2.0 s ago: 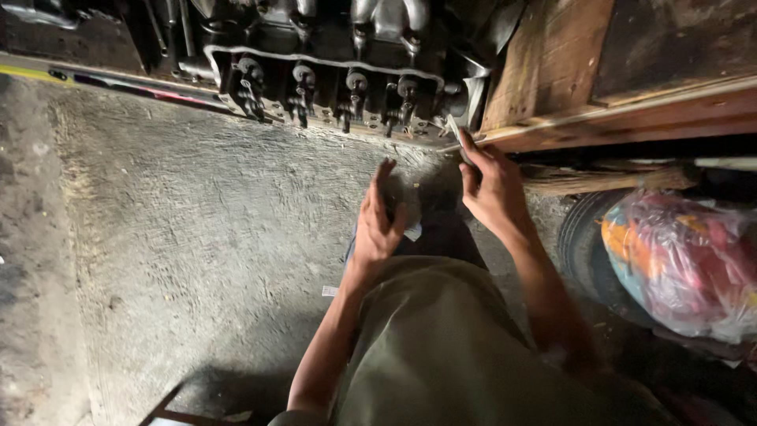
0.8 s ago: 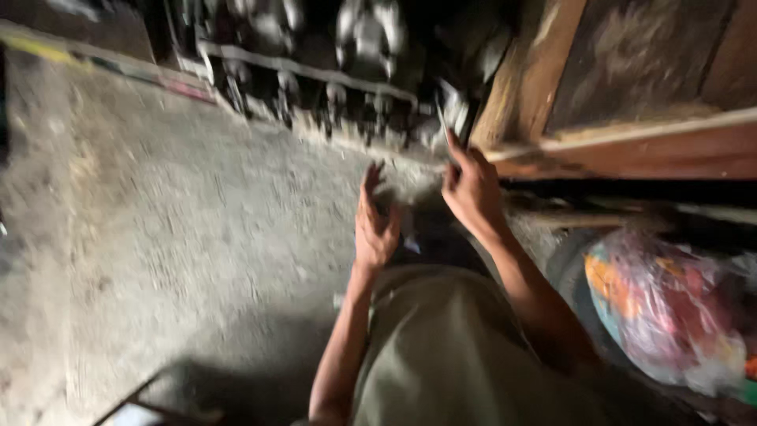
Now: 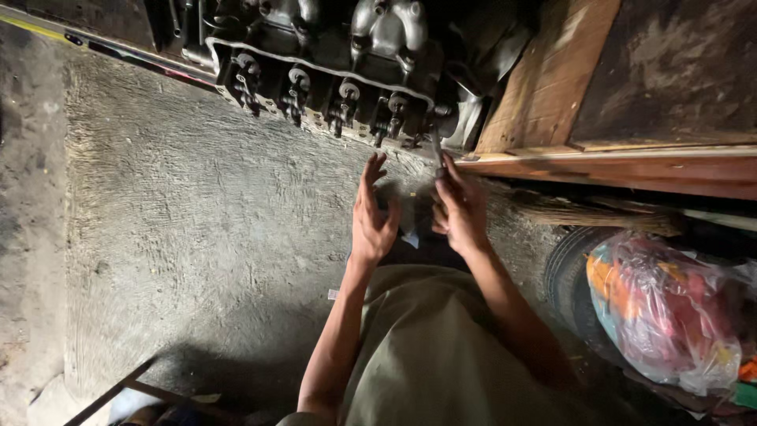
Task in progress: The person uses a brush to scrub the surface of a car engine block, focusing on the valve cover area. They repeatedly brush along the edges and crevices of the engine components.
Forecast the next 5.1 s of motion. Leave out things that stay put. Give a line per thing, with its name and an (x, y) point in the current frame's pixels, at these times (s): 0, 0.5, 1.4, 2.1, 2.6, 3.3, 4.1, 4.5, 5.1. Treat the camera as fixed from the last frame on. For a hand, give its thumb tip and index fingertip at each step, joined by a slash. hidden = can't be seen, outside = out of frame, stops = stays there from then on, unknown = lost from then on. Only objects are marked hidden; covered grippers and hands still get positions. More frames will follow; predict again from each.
brush-like tool with dark handle and metal shaft: (441, 172) (448, 164) (444, 172) (443, 177) (441, 160) (438, 183) (439, 155) (434, 150) (430, 173)
right hand: (440, 178)/(443, 148) (442, 177)/(451, 143) (434, 186)/(443, 153) (435, 188)/(444, 158) (436, 167)/(445, 141) (440, 201)/(435, 162) (443, 181)/(436, 136) (443, 177)/(434, 135) (435, 194)/(425, 151)

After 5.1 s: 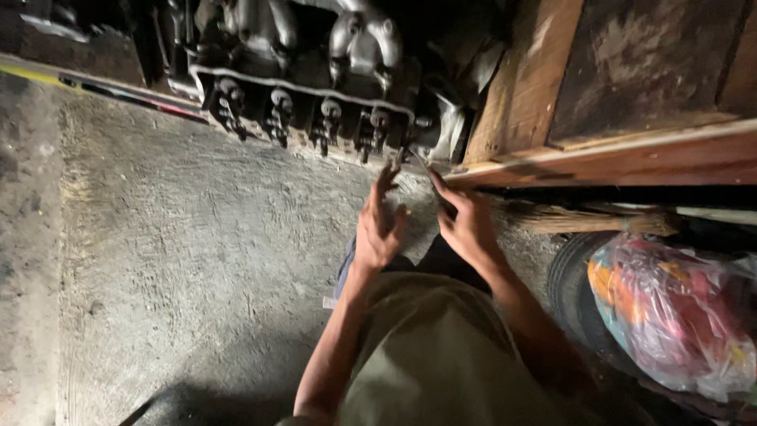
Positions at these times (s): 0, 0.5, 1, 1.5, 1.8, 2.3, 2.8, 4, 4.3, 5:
brush-like tool with dark handle and metal shaft: (436, 189) (438, 190) (463, 188) (435, 209) (431, 207) (444, 182) (441, 188) (455, 182) (449, 188) (450, 177)
left hand: (400, 208)/(386, 164) (397, 217)/(379, 179) (386, 228)/(365, 189) (394, 223)/(376, 185) (390, 222)/(373, 182) (390, 222)/(375, 184) (389, 221)/(380, 184) (395, 220)/(380, 184) (397, 219)/(379, 182) (394, 218)/(377, 178)
right hand: (442, 210)/(432, 168) (437, 205)/(433, 173) (453, 200)/(467, 164) (428, 212)/(423, 185) (423, 207)/(421, 180) (447, 189)/(445, 163) (448, 209)/(444, 182) (454, 190)/(448, 171) (450, 206)/(445, 187) (455, 194)/(458, 191)

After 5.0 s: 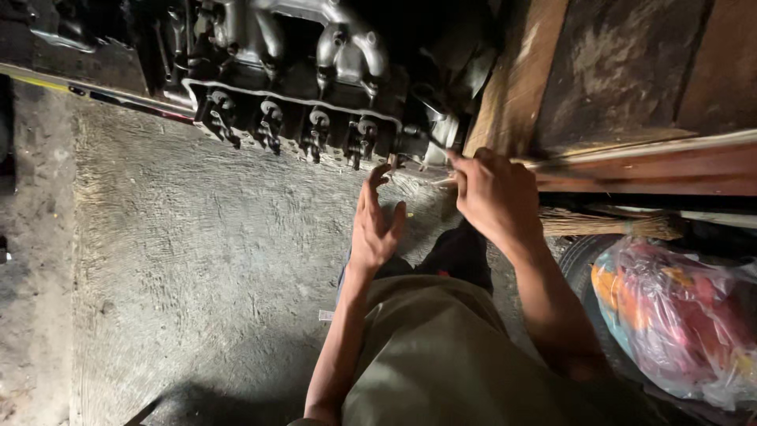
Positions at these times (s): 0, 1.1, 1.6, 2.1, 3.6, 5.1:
brush-like tool with dark handle and metal shaft: (455, 159) (447, 180) (460, 180) (483, 178) (477, 171) (474, 162)
left hand: (400, 204)/(381, 165) (395, 206)/(378, 167) (396, 207)/(380, 168) (388, 203)/(376, 168) (385, 204)/(373, 168) (379, 196)/(368, 163)
right hand: (462, 175)/(465, 172) (455, 180)/(444, 152) (481, 182)/(445, 163) (482, 162)/(468, 180) (449, 155)/(449, 153) (465, 130)/(458, 135)

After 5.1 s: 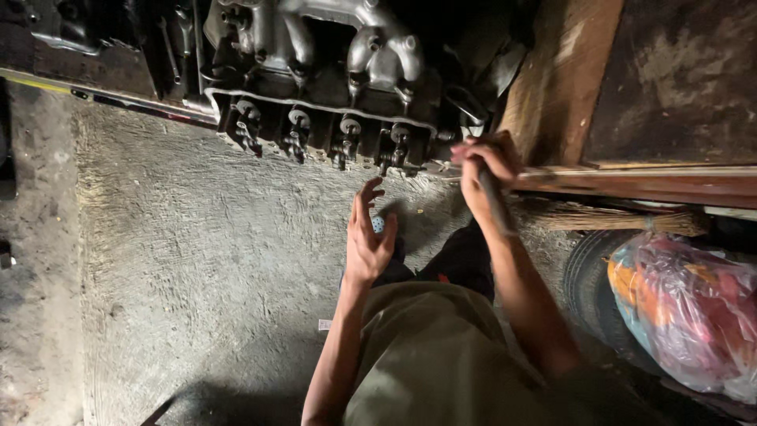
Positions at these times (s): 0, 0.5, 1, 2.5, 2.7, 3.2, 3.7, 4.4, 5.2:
brush-like tool with dark handle and metal shaft: (485, 178) (498, 168) (492, 182) (469, 166) (454, 153) (468, 170) (452, 157) (498, 184) (474, 158)
left hand: (388, 213)/(376, 180) (386, 216)/(375, 183) (387, 213)/(375, 178) (377, 220)/(363, 190) (381, 223)/(364, 192) (378, 216)/(360, 182) (381, 219)/(364, 183) stops
right hand: (474, 145)/(468, 150) (489, 142)/(483, 145) (484, 148)/(478, 149) (454, 141)/(450, 145) (442, 131)/(436, 138) (457, 147)/(451, 152) (439, 133)/(433, 136) (465, 168)/(477, 170) (497, 192)/(479, 143)

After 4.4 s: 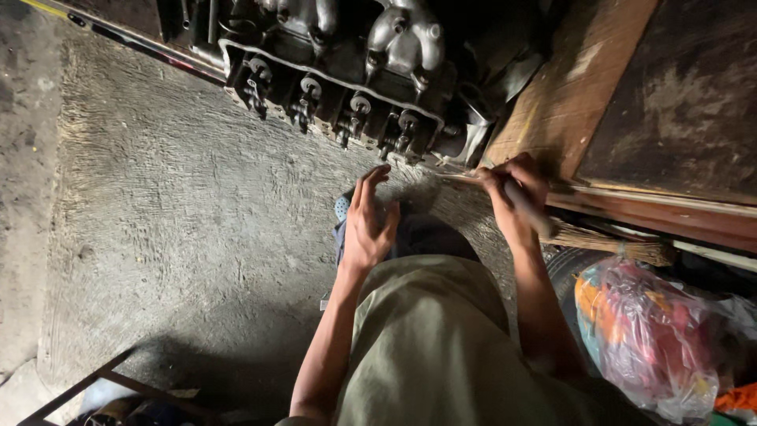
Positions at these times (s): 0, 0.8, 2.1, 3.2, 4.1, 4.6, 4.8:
brush-like tool with dark handle and metal shaft: (511, 192) (498, 162) (475, 154) (456, 149) (456, 152) (457, 159) (439, 143)
left hand: (392, 206)/(384, 169) (389, 203)/(385, 168) (380, 191)/(374, 158) (374, 195)/(366, 159) stops
right hand: (481, 172)/(492, 176) (518, 198)/(505, 148) (469, 167)/(476, 138) (448, 166)/(457, 139) (451, 172)/(459, 148) (452, 177)/(458, 150) (431, 152)/(439, 126)

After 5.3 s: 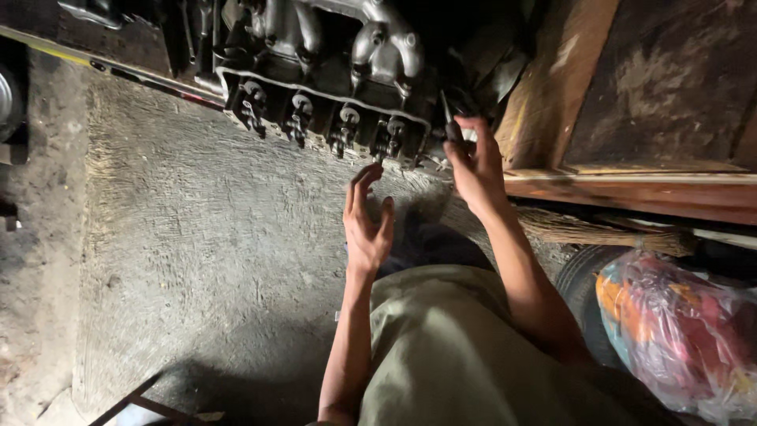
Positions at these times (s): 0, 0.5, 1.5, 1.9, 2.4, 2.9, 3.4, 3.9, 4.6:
brush-like tool with dark handle and metal shaft: (454, 134) (452, 161) (480, 178) (478, 214) (470, 230) (465, 232) (467, 229) (455, 234) (471, 184)
left hand: (385, 201)/(376, 170) (381, 199)/(370, 168) (380, 198)/(371, 167) (411, 198)/(404, 171) (424, 193)/(421, 188) (415, 198)/(415, 199) (417, 203)/(422, 187) (415, 198)/(410, 193) (397, 185)/(382, 155)
right hand: (443, 138)/(456, 113) (447, 174)/(454, 152) (478, 191)/(484, 170) (480, 230)/(487, 211) (470, 242)/(476, 233) (471, 246)/(475, 236) (475, 244)/(481, 231) (467, 243)/(468, 240) (477, 197)/(480, 189)

